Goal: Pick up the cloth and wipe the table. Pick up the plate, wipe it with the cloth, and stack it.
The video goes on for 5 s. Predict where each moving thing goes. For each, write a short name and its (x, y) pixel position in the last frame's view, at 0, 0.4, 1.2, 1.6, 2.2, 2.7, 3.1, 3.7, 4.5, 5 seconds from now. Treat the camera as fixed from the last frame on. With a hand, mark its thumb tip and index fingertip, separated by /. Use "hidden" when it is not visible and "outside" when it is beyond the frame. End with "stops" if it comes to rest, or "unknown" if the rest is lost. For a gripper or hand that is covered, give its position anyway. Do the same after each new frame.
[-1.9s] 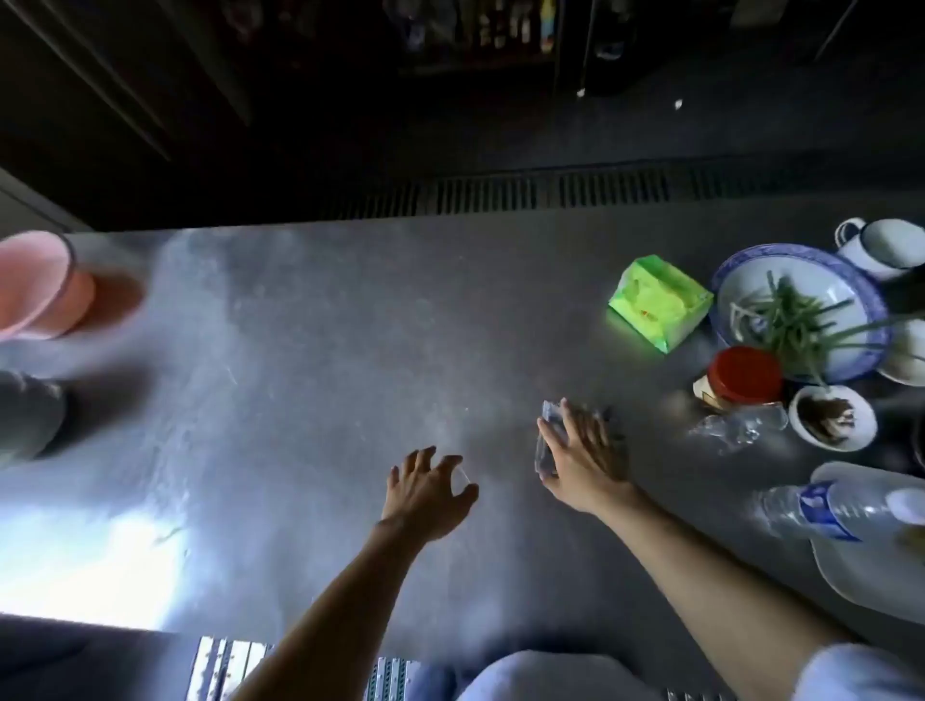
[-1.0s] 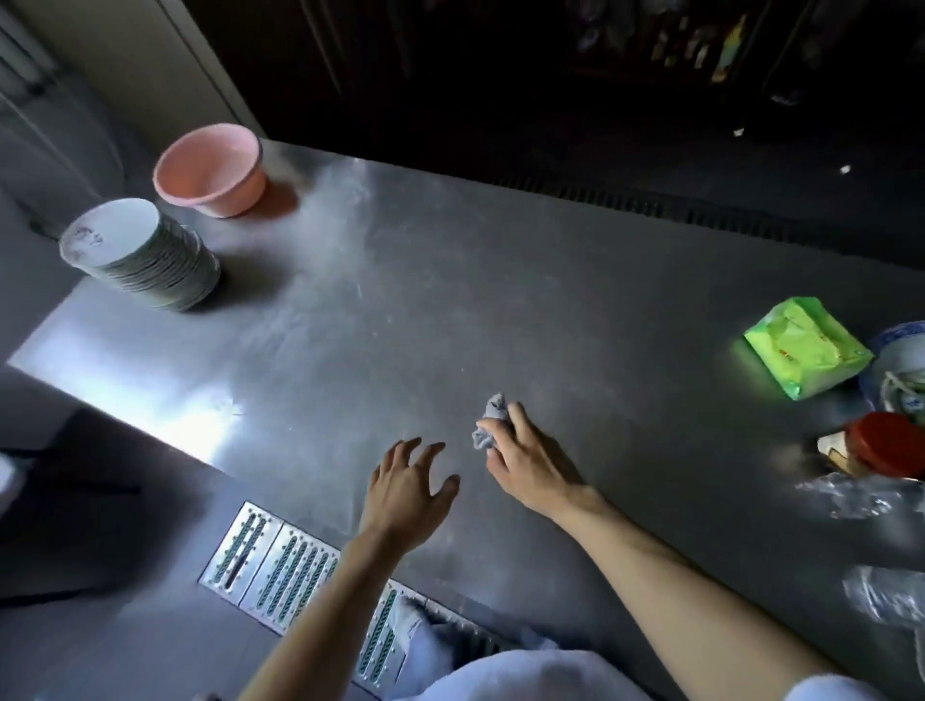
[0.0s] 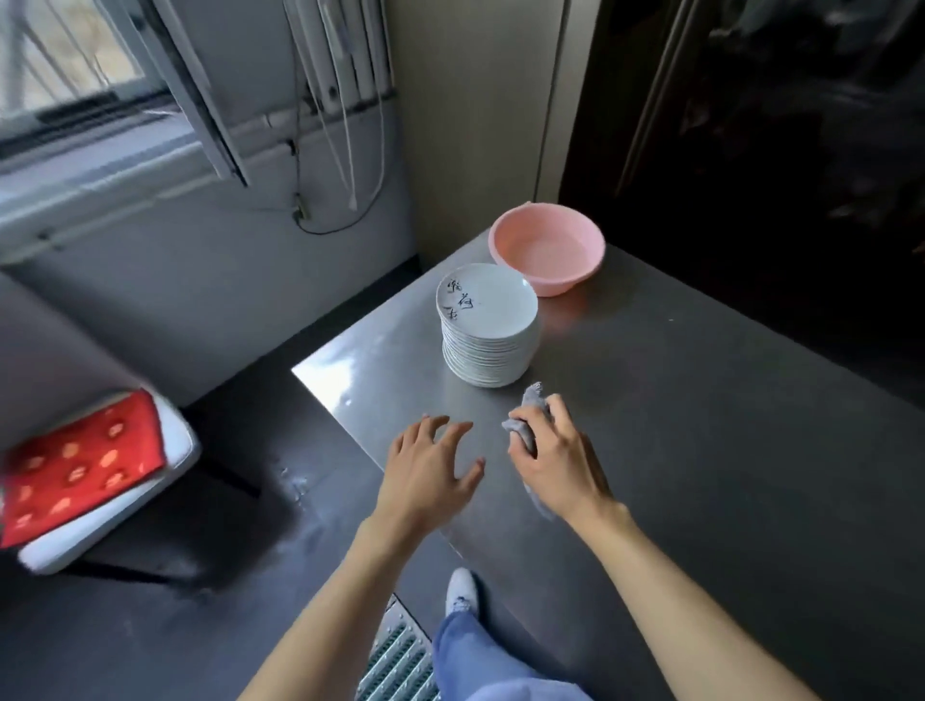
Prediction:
grey-blue cloth: (529, 429) (512, 334) (514, 338) (515, 338) (516, 338) (581, 342) (595, 433) (578, 492) (583, 470) (608, 480)
white plate with black calligraphy: (487, 301) (487, 301) (486, 310) (486, 309) (485, 299) (539, 325) (595, 448) (578, 500) (572, 488) (572, 487)
left hand: (482, 459)/(468, 421) (449, 309)/(453, 287) (451, 295)/(461, 280) (448, 298)/(456, 280) (451, 281)/(461, 256) (498, 305)/(513, 281) (551, 420)/(568, 401) (539, 468)/(546, 445) stops
right hand: (518, 438)/(519, 426) (509, 322)/(513, 306) (515, 331)/(528, 322) (516, 328)/(530, 320) (517, 326)/(533, 322) (565, 359)/(583, 347) (572, 442)/(588, 425) (561, 514)/(581, 481) (559, 486)/(585, 465) (577, 482)/(605, 477)

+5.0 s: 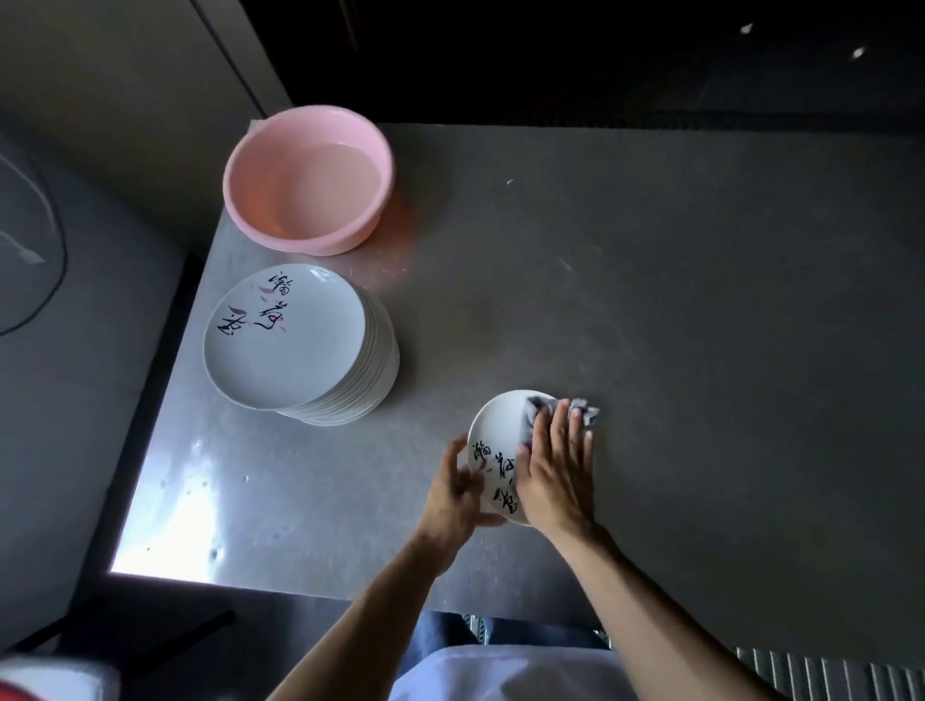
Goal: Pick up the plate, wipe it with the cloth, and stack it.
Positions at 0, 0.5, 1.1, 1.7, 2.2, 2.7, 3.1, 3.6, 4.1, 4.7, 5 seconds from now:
grey-blue cloth: (554, 418) (490, 436) (526, 416) (497, 423) (520, 424) (464, 445) (449, 448) (520, 426) (477, 426) (501, 410) (454, 443)
white plate with black calligraphy: (526, 457) (523, 466) (512, 470) (510, 467) (506, 475) (507, 475) (501, 482) (499, 481) (491, 476) (471, 461) (494, 483)
left hand: (479, 473)/(477, 439) (470, 496)/(469, 451) (458, 485)/(450, 448) (466, 489)/(463, 444) (458, 486)/(463, 453) (462, 480)/(476, 456) (447, 479)/(442, 481) (451, 491)/(462, 454) (457, 511)/(461, 452) (441, 500)/(436, 477) (439, 487)/(431, 480)
right hand: (527, 447)/(548, 412) (483, 484)/(489, 434) (514, 463)/(512, 420) (506, 461)/(489, 413) (513, 458)/(503, 414) (486, 474)/(466, 430) (475, 473)/(452, 435) (517, 461)/(514, 414) (473, 466)/(466, 426) (508, 447)/(500, 397) (471, 476)/(456, 437)

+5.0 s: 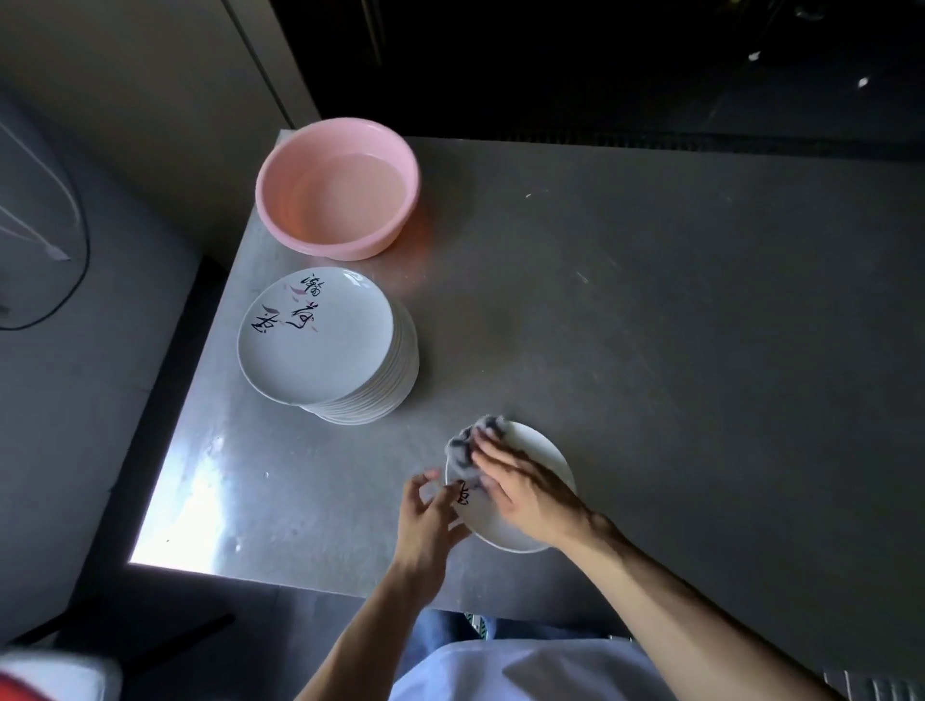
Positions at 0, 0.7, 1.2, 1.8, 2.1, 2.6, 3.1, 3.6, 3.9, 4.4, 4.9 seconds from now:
grey-blue cloth: (471, 445) (470, 448) (484, 475) (570, 414) (590, 437) (564, 423) (530, 448) (531, 433) (483, 417) (535, 401) (480, 412)
white plate with black calligraphy: (510, 486) (516, 486) (511, 468) (523, 444) (524, 464) (505, 482) (506, 482) (499, 476) (507, 476) (504, 459) (514, 473)
left hand: (456, 488)/(448, 481) (463, 488)/(454, 485) (459, 466)/(459, 434) (453, 451)/(471, 453) (458, 460)/(487, 459) (461, 474)/(467, 479) (462, 475)/(472, 477) (461, 470)/(468, 450) (469, 471)/(478, 452) (484, 491)/(478, 474) (480, 479)/(491, 476)
right hand: (487, 478)/(474, 440) (504, 485)/(478, 437) (484, 535)/(475, 476) (553, 434)/(555, 433) (567, 446)/(558, 430) (570, 446)/(567, 418) (532, 491)/(533, 444) (529, 463)/(530, 425) (490, 451)/(478, 417) (540, 416)/(533, 392) (486, 438)/(471, 408)

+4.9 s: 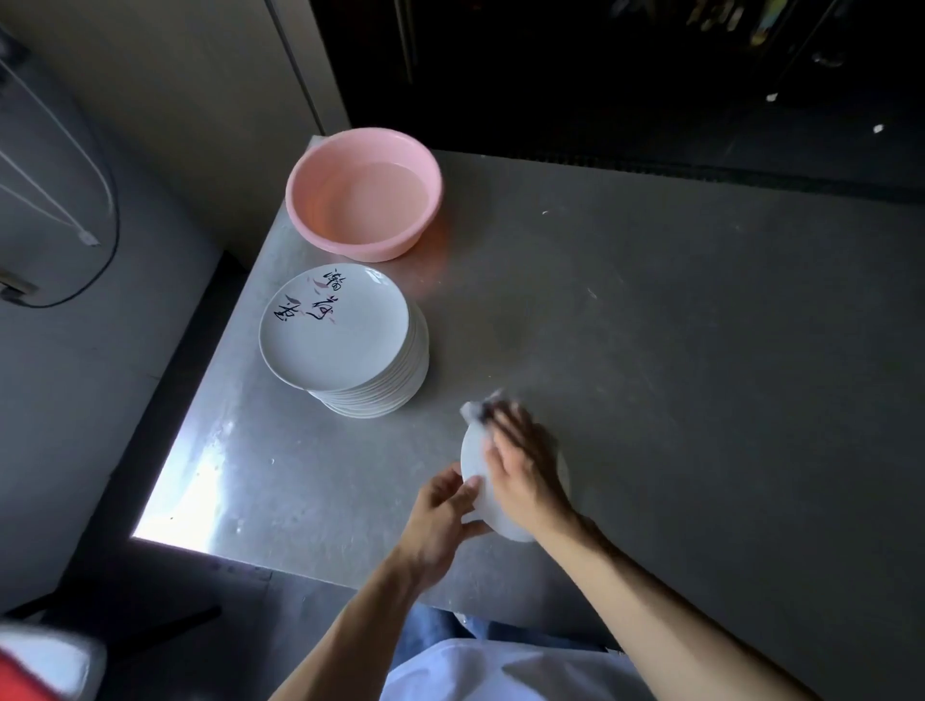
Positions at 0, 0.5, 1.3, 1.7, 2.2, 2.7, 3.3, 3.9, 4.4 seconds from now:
grey-blue cloth: (486, 413) (467, 436) (450, 431) (492, 420) (458, 434) (448, 445) (489, 410) (500, 416) (496, 423)
white plate with black calligraphy: (515, 476) (496, 478) (505, 486) (512, 485) (498, 469) (506, 472) (497, 482) (492, 470) (486, 463)
left hand: (480, 479)/(492, 477) (462, 467)/(484, 462) (473, 477)/(487, 465) (478, 479)/(490, 469) (469, 468)/(485, 455) (478, 489)/(492, 472) (467, 471)/(484, 463) (461, 489)/(466, 473) (460, 466)/(470, 450)
right hand: (490, 439)/(476, 409) (476, 464)/(465, 429) (469, 456)/(448, 426) (493, 451)/(478, 414) (470, 464)/(456, 431) (465, 471)/(442, 444) (506, 439)/(502, 422) (513, 438)/(510, 428) (515, 445)/(505, 431)

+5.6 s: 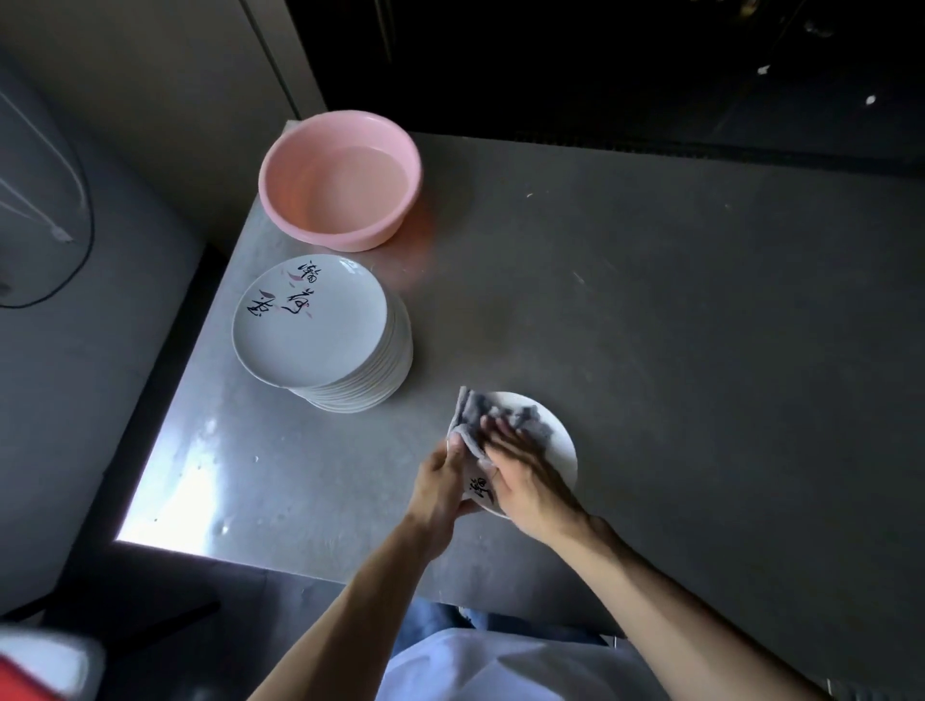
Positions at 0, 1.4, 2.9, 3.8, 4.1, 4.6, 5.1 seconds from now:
grey-blue cloth: (496, 421) (444, 336) (533, 272) (475, 506) (501, 456) (511, 460) (464, 451)
white plate with black calligraphy: (512, 455) (531, 362) stops
white plate with black calligraphy: (309, 321) (309, 321) (439, 326) (477, 491) (477, 494) (478, 488) (491, 488)
left hand: (462, 432)/(489, 444) (363, 290)/(377, 249) (359, 291)/(364, 270) (417, 462)/(426, 447) (419, 462)/(434, 444) (420, 462)/(436, 443) (437, 472)/(450, 447)
right hand: (486, 457)/(477, 423) (454, 324)/(440, 321) (538, 291)/(514, 316) (464, 539)/(453, 494) (472, 473)/(485, 435) (481, 467)/(497, 433) (447, 468)/(461, 432)

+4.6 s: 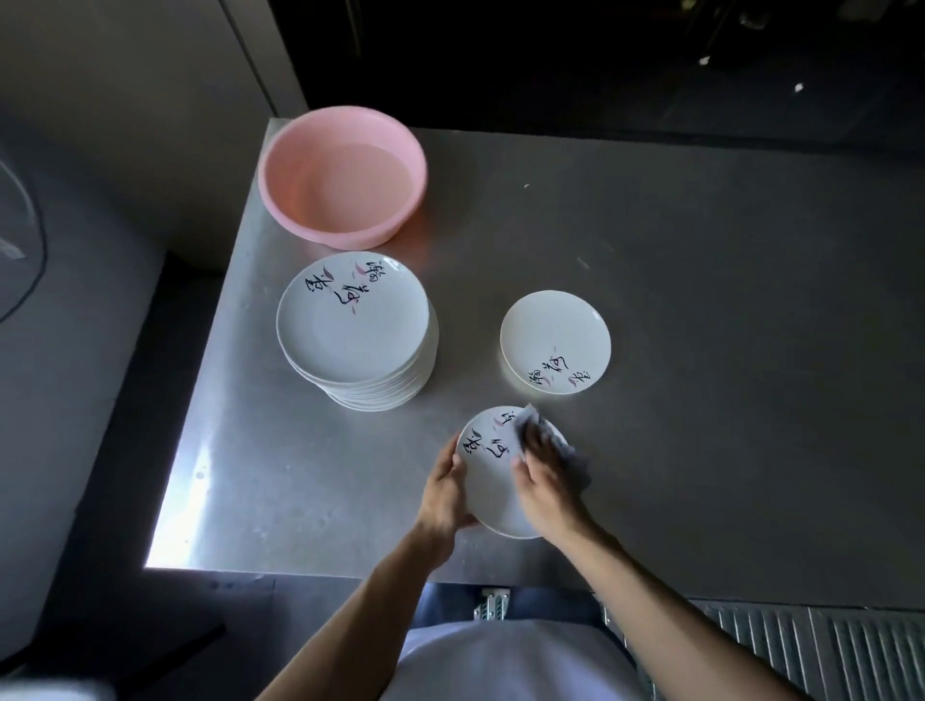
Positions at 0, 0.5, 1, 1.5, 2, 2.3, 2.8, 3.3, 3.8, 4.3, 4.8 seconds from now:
grey-blue cloth: (546, 441) (502, 437) (481, 439) (544, 431) (513, 442) (545, 439) (494, 448) (503, 442) (555, 433) (508, 439) (515, 442)
white plate with black calligraphy: (513, 471) (530, 471) (508, 470) (505, 461) (522, 484) (512, 468) (533, 491) (530, 478) (525, 462) (533, 482) (525, 488)
left hand: (462, 451)/(474, 431) (481, 459)/(490, 433) (462, 475)/(461, 457) (470, 482)/(476, 456) (481, 491)/(494, 459) (479, 485)/(481, 463) (501, 493)/(505, 470) (484, 485)/(472, 477) (491, 482)/(497, 456) (498, 491)/(507, 465) (476, 479)/(468, 476)
right hand: (518, 450)/(528, 417) (488, 454)/(496, 418) (484, 463)/(479, 427) (524, 436)/(538, 406) (497, 464)/(502, 431) (521, 451)/(527, 422) (490, 471)/(489, 435) (505, 459)/(502, 430) (536, 444)/(540, 424) (502, 465)/(497, 437) (513, 463)/(514, 428)

